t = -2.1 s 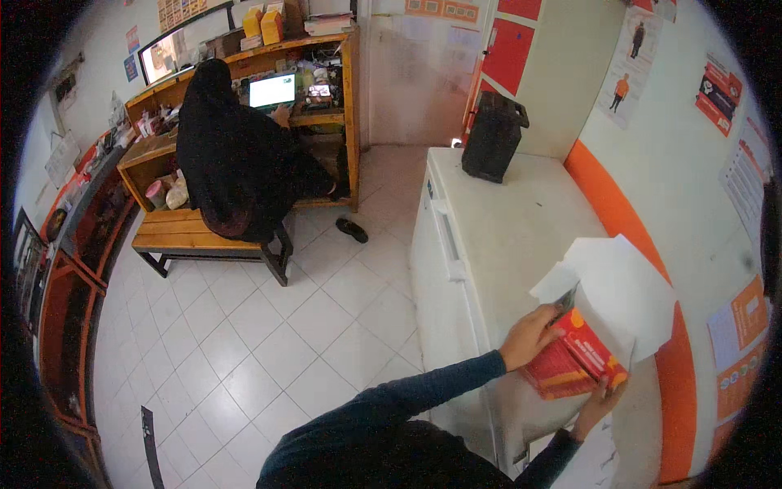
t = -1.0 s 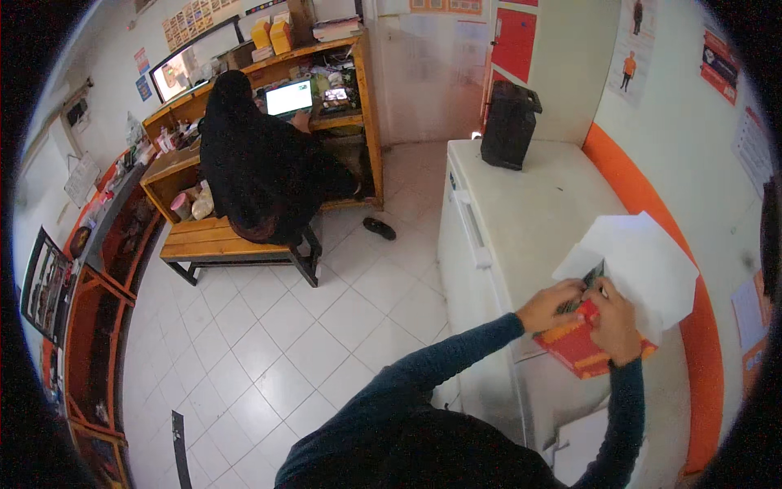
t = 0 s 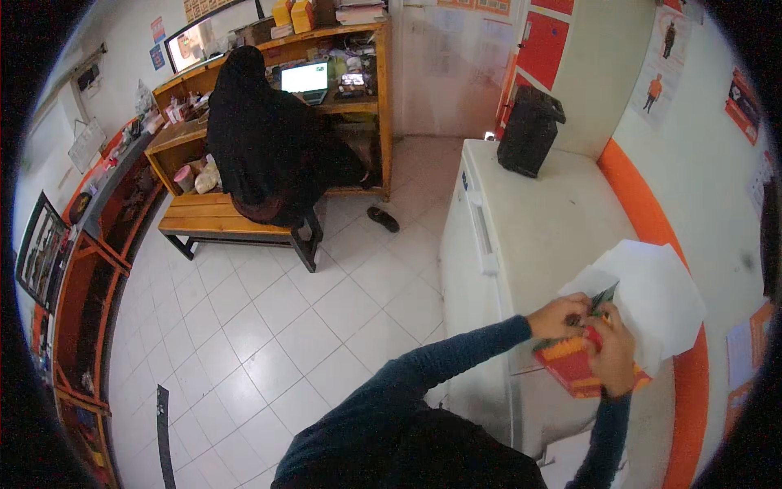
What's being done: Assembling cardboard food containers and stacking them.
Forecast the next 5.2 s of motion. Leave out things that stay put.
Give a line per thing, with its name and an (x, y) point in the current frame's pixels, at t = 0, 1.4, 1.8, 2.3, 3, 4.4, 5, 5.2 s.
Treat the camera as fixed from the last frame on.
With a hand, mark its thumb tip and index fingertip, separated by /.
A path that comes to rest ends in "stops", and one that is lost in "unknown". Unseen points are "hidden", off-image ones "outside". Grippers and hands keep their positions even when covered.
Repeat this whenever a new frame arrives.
left hand: (582, 337)/(578, 324) (629, 384)/(646, 375) (621, 386)/(635, 381) (575, 363)/(598, 342) (596, 310)/(597, 303) (599, 305)/(610, 294) (541, 380)/(550, 372) (535, 421)/(547, 413)
right hand: (596, 340)/(592, 326) (612, 388)/(631, 386) (613, 386)/(623, 393) (606, 385)/(639, 372) (650, 382)/(643, 371) (651, 368)/(655, 357) (539, 478)/(554, 467) (541, 481)/(552, 471)

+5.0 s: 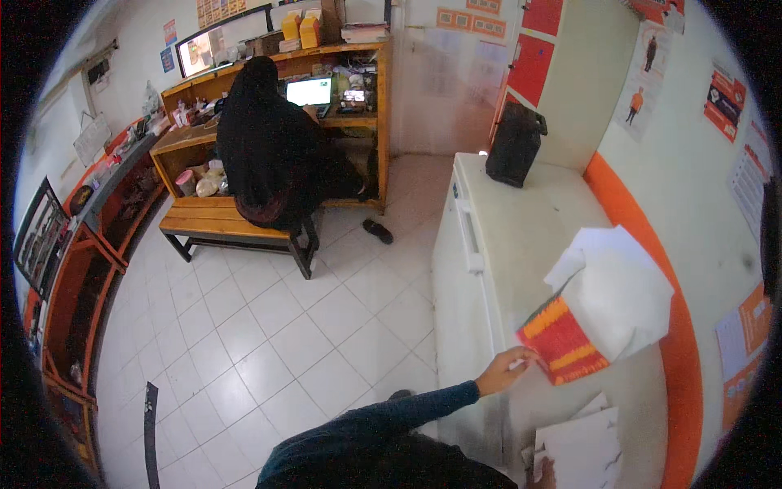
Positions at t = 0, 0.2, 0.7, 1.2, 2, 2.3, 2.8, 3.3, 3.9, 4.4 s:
red and green cardboard food box: (580, 452) (580, 452) (583, 471) (596, 476) (578, 463) (372, 450) (371, 437) (381, 436) (371, 418) (355, 418)
left hand: (526, 364)/(535, 357) (523, 406)/(534, 399) (527, 439)/(538, 438) (578, 437)/(578, 434) outside (337, 476)/(322, 486) (334, 445)/(332, 441) (345, 438)/(326, 423) (374, 451)/(364, 433) (364, 453)/(366, 441)
right hand: (530, 469)/(545, 458) (532, 473)/(543, 464) (532, 475)/(538, 466) (570, 480)/(559, 482) outside (403, 428)/(403, 415) (355, 432)/(352, 413) (379, 432)/(376, 420) (379, 420)/(374, 405) (373, 417)/(372, 409)

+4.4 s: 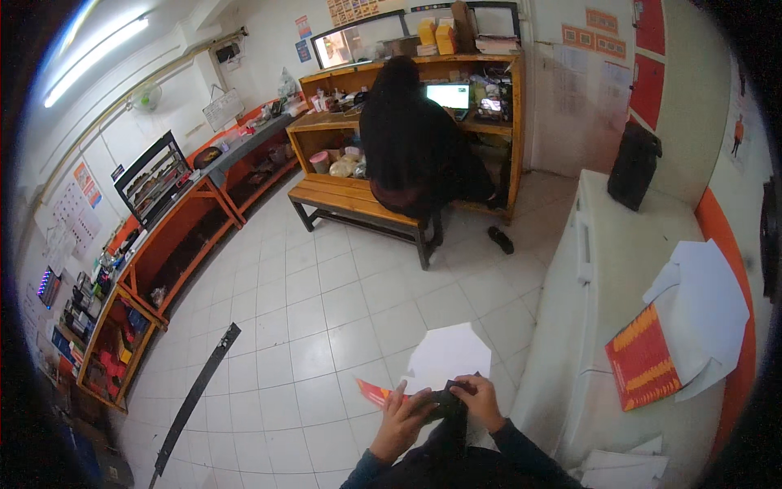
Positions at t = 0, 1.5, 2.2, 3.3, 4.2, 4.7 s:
red and green cardboard food box: (440, 373) (424, 375) (467, 364) (460, 350) (677, 326) (700, 317)
left hand: (427, 421)/(435, 408) (452, 419)/(438, 407) (435, 397)/(428, 374) (432, 381)/(433, 375) (590, 364)/(628, 297) (654, 310)/(661, 292)
right hand: (451, 390)/(454, 382) (455, 384)/(447, 370) (454, 364)/(435, 362) (466, 385)/(473, 378) (647, 420)/(693, 393) (685, 378)/(709, 377)

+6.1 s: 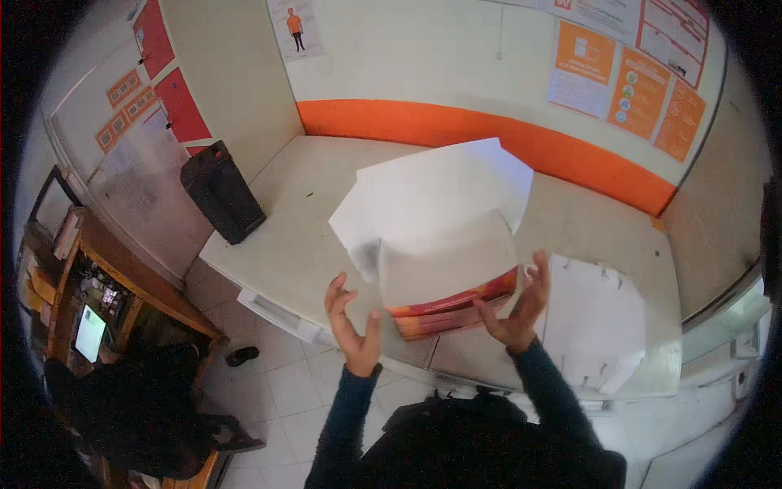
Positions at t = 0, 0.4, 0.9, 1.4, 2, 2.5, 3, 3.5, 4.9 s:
red and green cardboard food box: (593, 320) (593, 320) (593, 320) (593, 320) (593, 320) (593, 320) (592, 318) (586, 323) outside
left hand: (385, 307)/(367, 287) (508, 293)/(518, 269) (507, 310)/(511, 277) (411, 319)/(396, 307) (381, 261)/(388, 257) (353, 299)/(354, 281) (553, 375)/(555, 355) (590, 346)/(582, 352) outside
right hand: (462, 314)/(494, 264) (487, 304)/(521, 276) (493, 305)/(520, 268) (491, 297)/(497, 288) (502, 243)/(487, 240) (540, 331)/(543, 302) (571, 370)/(565, 364) (623, 375)/(622, 361) outside

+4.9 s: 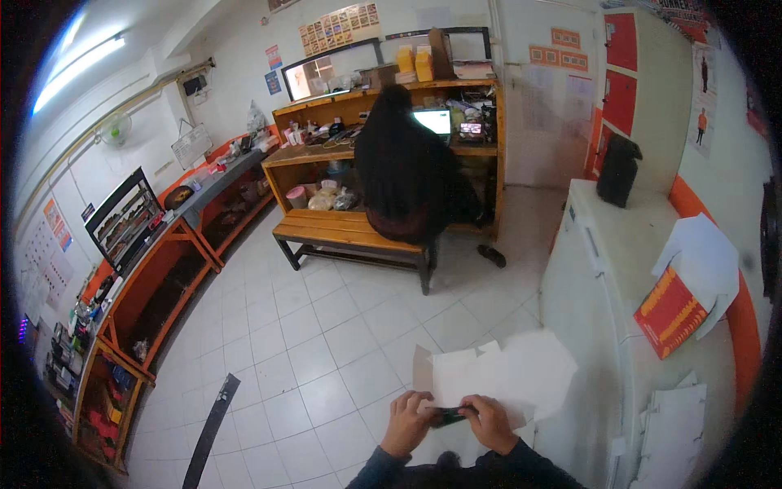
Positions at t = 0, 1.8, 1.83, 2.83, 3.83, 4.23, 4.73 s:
red and green cardboard food box: (495, 379) (529, 351) (524, 354) (620, 284) (578, 224) (586, 221) (632, 208)
left hand: (436, 419)/(436, 409) (485, 388)/(483, 369) (478, 377)/(478, 363) (580, 342)/(568, 323) (562, 292)/(551, 261) (555, 271)/(553, 258) (601, 304)/(587, 258)
right hand: (461, 410)/(465, 402) (507, 407)/(516, 381) (512, 407)/(518, 385) (584, 305)/(564, 309) (571, 289)/(565, 274) (585, 269)/(589, 258) (603, 275)/(613, 249)

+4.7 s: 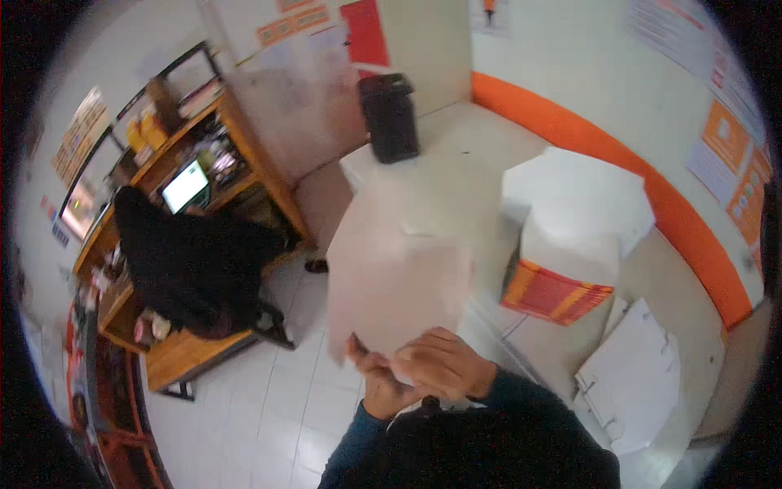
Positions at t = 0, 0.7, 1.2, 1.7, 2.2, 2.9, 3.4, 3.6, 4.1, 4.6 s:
red and green cardboard food box: (397, 281) (575, 226) (579, 224) (575, 222) (576, 218) (577, 229) stops
left hand: (437, 383)/(377, 350) (520, 255)/(508, 219) (517, 269)/(509, 243) (512, 272)/(507, 245) (609, 274)/(621, 262) (529, 274)/(522, 262) (522, 216)/(527, 215) (518, 220)/(523, 221) (509, 246)/(513, 239) (578, 370)/(589, 369)
right hand: (410, 381)/(400, 355) (601, 281)/(621, 261) (521, 258)/(512, 243) (513, 265)/(503, 247) (589, 291)/(618, 279) (592, 282)/(602, 277) (615, 241)/(609, 237) (612, 247)/(605, 245) (592, 389)/(609, 364) (613, 404)/(611, 403)

